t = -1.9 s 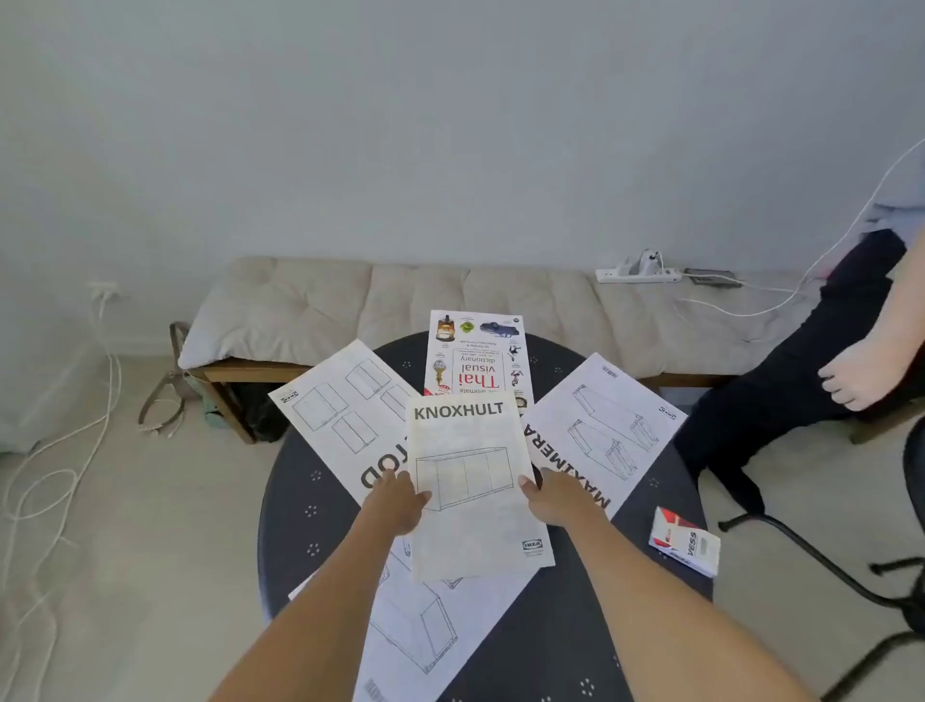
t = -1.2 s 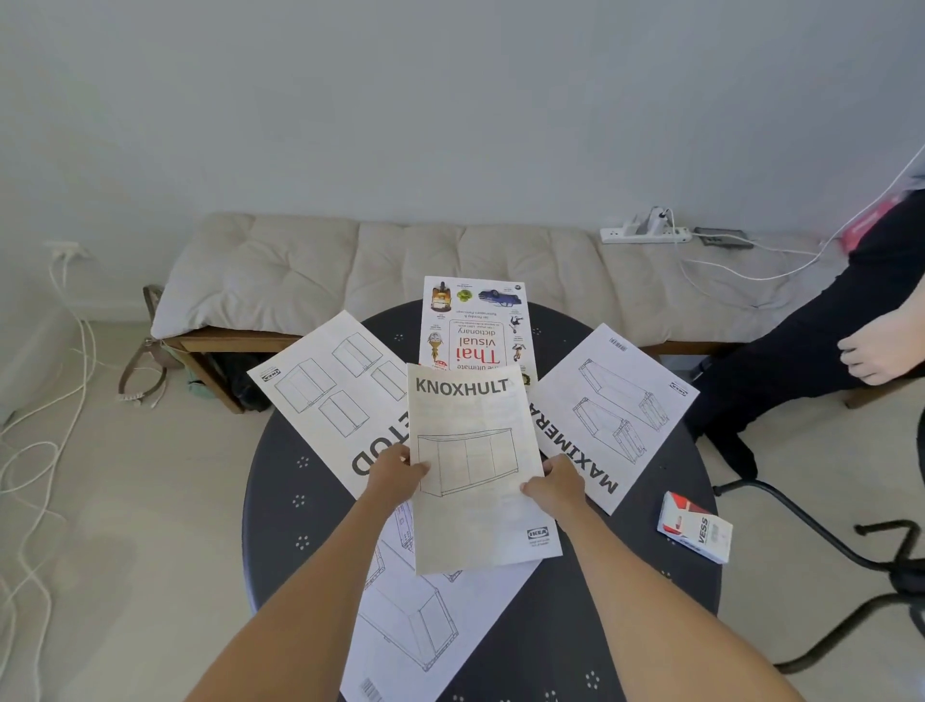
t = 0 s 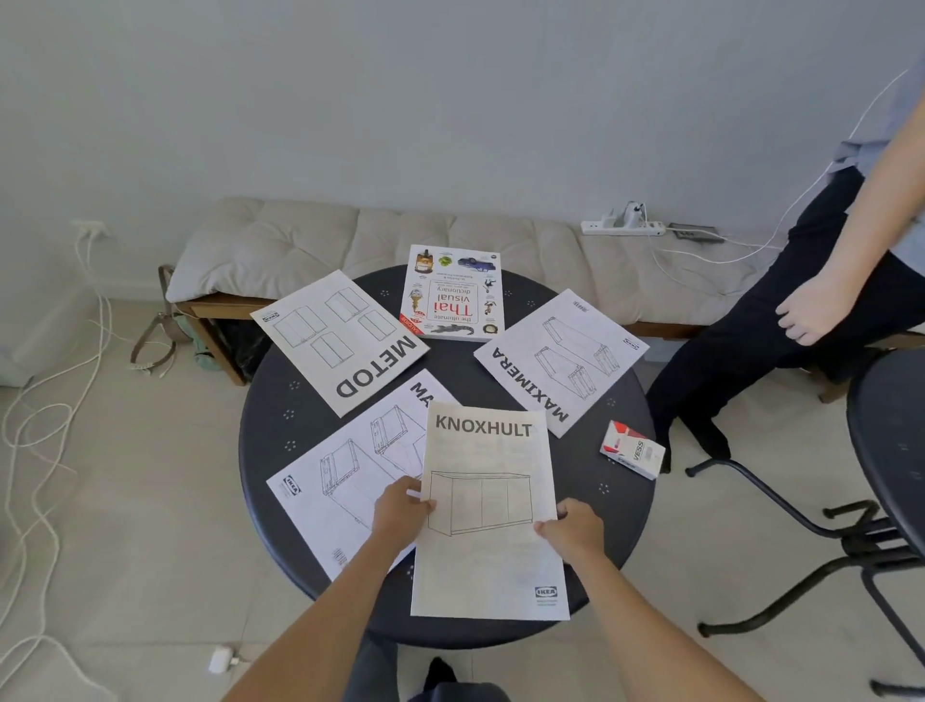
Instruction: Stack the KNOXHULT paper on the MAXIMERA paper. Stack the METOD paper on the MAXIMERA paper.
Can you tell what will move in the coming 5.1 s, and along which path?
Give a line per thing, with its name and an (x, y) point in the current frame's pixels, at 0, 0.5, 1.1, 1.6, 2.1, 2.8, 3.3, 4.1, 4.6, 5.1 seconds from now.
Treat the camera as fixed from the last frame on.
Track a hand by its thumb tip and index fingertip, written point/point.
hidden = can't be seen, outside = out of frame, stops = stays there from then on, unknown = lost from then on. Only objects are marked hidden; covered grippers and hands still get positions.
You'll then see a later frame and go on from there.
MAXIMERA manual with tall drawer drawings: (367, 472) (367, 472) (357, 484) (346, 465) (334, 439) (481, 482) (481, 499) (435, 502) (483, 545) (483, 545)
left hand: (431, 501)/(427, 494) (358, 456)/(356, 448) (345, 465)/(322, 444) (302, 440)/(317, 424) (254, 454)/(269, 441) (411, 514)/(408, 500) (431, 529)/(413, 520) (377, 518)/(362, 521) (307, 374)/(295, 375) (276, 308)/(265, 303)
right hand: (539, 528)/(548, 526) (518, 494)/(538, 491) (396, 568)/(399, 568) (373, 537)/(377, 553) (389, 480)/(381, 466) (544, 514)/(530, 504) (538, 524)/(559, 520) (522, 519)/(519, 513) (426, 395)/(442, 407) (402, 356)/(402, 361)

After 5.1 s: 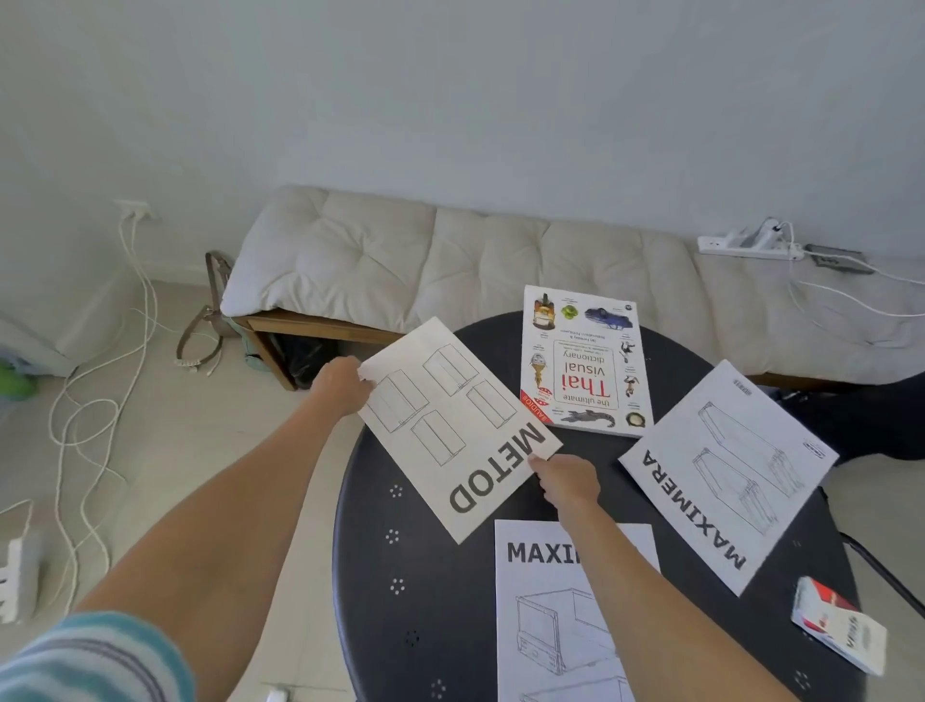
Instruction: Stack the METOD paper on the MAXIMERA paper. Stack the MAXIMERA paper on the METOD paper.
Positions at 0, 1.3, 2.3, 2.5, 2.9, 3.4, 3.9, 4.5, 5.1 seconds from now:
METOD paper manual: (448, 423) (550, 510) (562, 659) (548, 656) (553, 625) (549, 624) (548, 655) stops
MAXIMERA manual with shallow drawer drawings: (728, 472) (728, 472) (728, 472) (728, 472) (728, 472) (728, 472) (728, 472) (726, 467) (658, 515)
left hand: (371, 378)/(354, 364) (427, 475)/(414, 454) (568, 659)/(574, 657) (538, 655)/(547, 642) (529, 652)/(517, 633) (520, 630)/(500, 604) (616, 486)/(588, 467) (644, 457)/(631, 448) (566, 499)/(565, 489)
right hand: (530, 456)/(534, 470) (676, 505)/(649, 480) (683, 618)/(686, 600) (691, 645)/(680, 621) (659, 665)/(652, 648) (678, 637)/(709, 662) (737, 580)/(757, 579) (725, 544)/(756, 558) (746, 561)/(736, 542)

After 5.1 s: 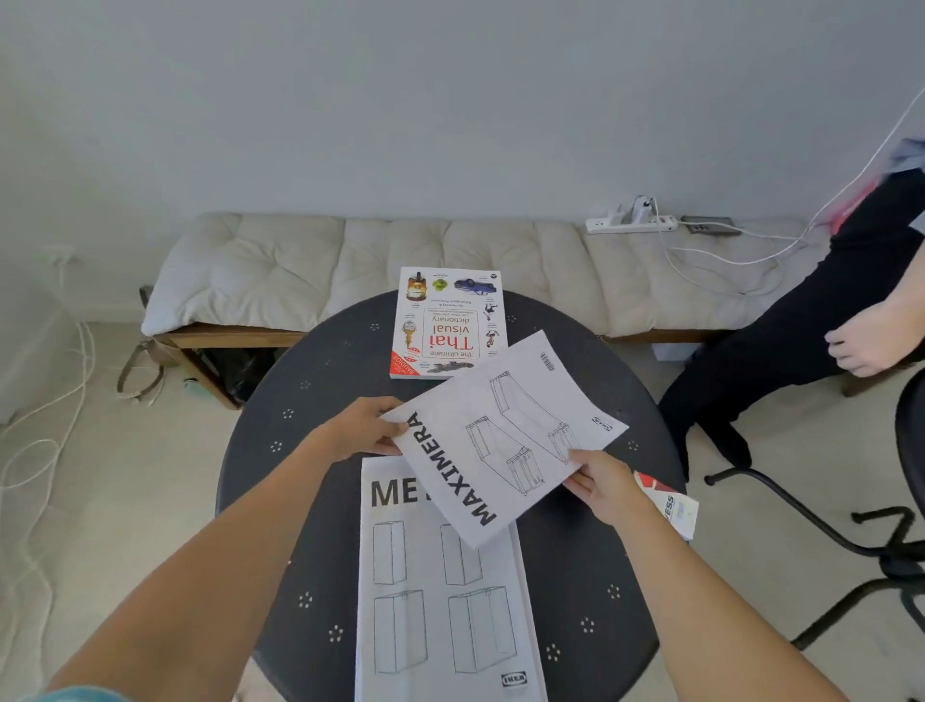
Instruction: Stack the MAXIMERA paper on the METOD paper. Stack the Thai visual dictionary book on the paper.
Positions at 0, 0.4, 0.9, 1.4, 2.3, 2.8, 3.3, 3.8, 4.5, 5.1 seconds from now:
MAXIMERA manual with shallow drawer drawings: (500, 434) (482, 462) (442, 480) (431, 519) (447, 566) (451, 585) stops
Thai visual dictionary book: (449, 321) (449, 321) (449, 321) (449, 321) (449, 321) (449, 321) (449, 321) (448, 325) (407, 396) (395, 517)
left hand: (409, 426)/(414, 420) (375, 488)/(390, 480) (397, 526)/(389, 506) (347, 514)/(357, 497) (377, 539)/(361, 535) (353, 453)/(347, 471) (382, 361)/(375, 366) (403, 348)/(393, 352) (383, 428)/(375, 420) (315, 544)/(325, 512)
right hand: (567, 457)/(565, 447) (525, 494)/(528, 471) (468, 543)/(476, 525) (525, 518)/(517, 509) (524, 639)/(533, 635) (520, 492)/(528, 506) (505, 381)/(526, 379) (493, 367)/(500, 374) (429, 454)/(432, 456) (505, 491)/(526, 484)

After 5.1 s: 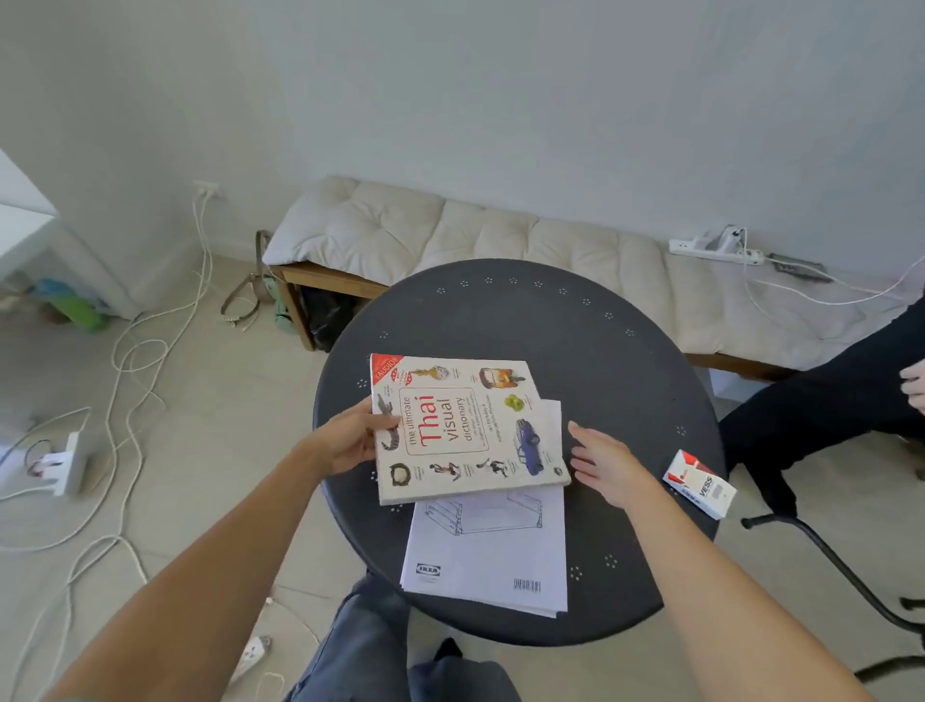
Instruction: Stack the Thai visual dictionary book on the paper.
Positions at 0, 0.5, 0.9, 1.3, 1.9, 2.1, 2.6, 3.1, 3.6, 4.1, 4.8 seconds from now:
MAXIMERA manual with shallow drawer drawings: (488, 528) (488, 528) (488, 528) (488, 528) (488, 528) (488, 528) (496, 399) (517, 368) (519, 324) (514, 341) (515, 325)
Thai visual dictionary book: (462, 427) (477, 467) (501, 452) (489, 490) (491, 499) (490, 498) (487, 497) (498, 474) (501, 397) (494, 402) (498, 391)
left hand: (402, 422)/(411, 404) (424, 405)/(432, 417) (439, 406)/(455, 409) (440, 459)/(438, 439) (451, 456)/(426, 447) (447, 460)/(412, 456) (448, 480)/(433, 482) (457, 453)/(436, 436) (442, 389)/(441, 355) (434, 395)/(430, 361) (430, 393)/(433, 363)
right hand: (562, 425)/(578, 433) (549, 467)/(538, 457) (551, 482)/(550, 468) (553, 532)/(552, 535) (537, 549)/(568, 572) (542, 510)/(557, 535) (517, 505)/(530, 512) (533, 497)/(543, 482) (541, 426)/(553, 399) (530, 430)/(547, 403) (538, 432)/(549, 405)

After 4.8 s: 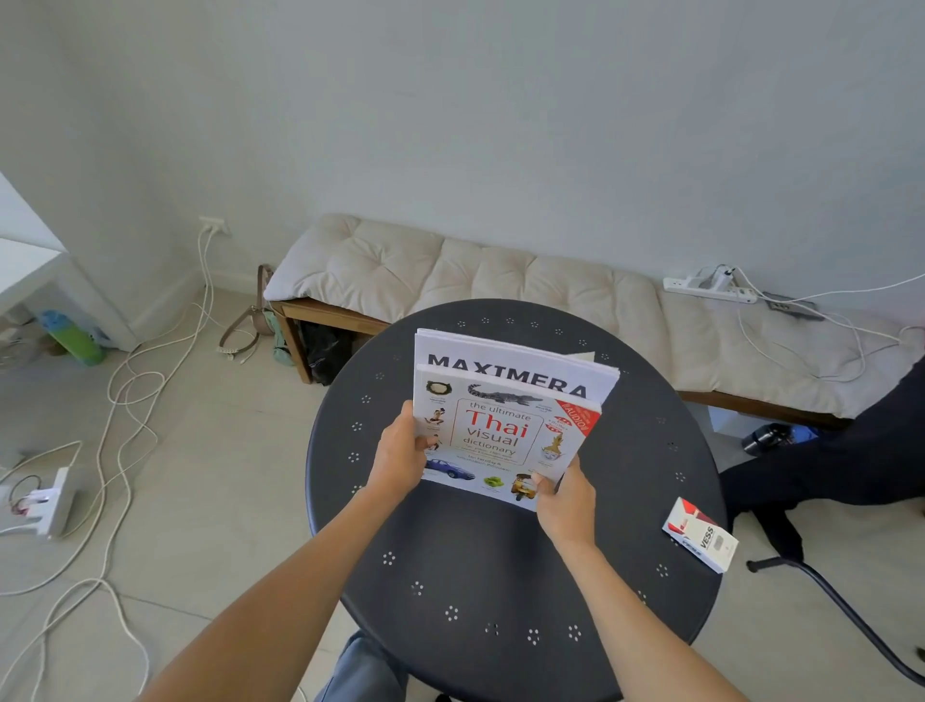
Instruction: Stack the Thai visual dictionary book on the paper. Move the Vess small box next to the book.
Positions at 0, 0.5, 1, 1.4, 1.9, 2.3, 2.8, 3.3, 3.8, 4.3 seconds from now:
MAXIMERA manual with shallow drawer drawings: (512, 369) (477, 321) (467, 309) (470, 297) stops
Thai visual dictionary book: (494, 437) (472, 406) (460, 371) (462, 357) stops
small red and white Vess box: (701, 534) (701, 534) (701, 534) (701, 534) (701, 534) (701, 534) (696, 537) (644, 474) (556, 374) (541, 345)
left hand: (425, 439)/(429, 409) (427, 403)/(417, 397) (425, 363)/(415, 363) (428, 347)/(418, 348) (426, 344)/(415, 344) (493, 396)/(485, 370) (533, 476)/(528, 447) (517, 469)/(514, 433) (476, 454)/(477, 421) (475, 458)/(475, 429)
right hand: (534, 480)/(545, 452) (517, 425)/(525, 421) (497, 385)/(503, 388) (498, 370)/(507, 374) (504, 372)/(514, 378) (595, 436)/(614, 423) (708, 577)/(726, 533) (638, 499)/(667, 490) (546, 393)/(571, 390) (525, 355)/(556, 355)

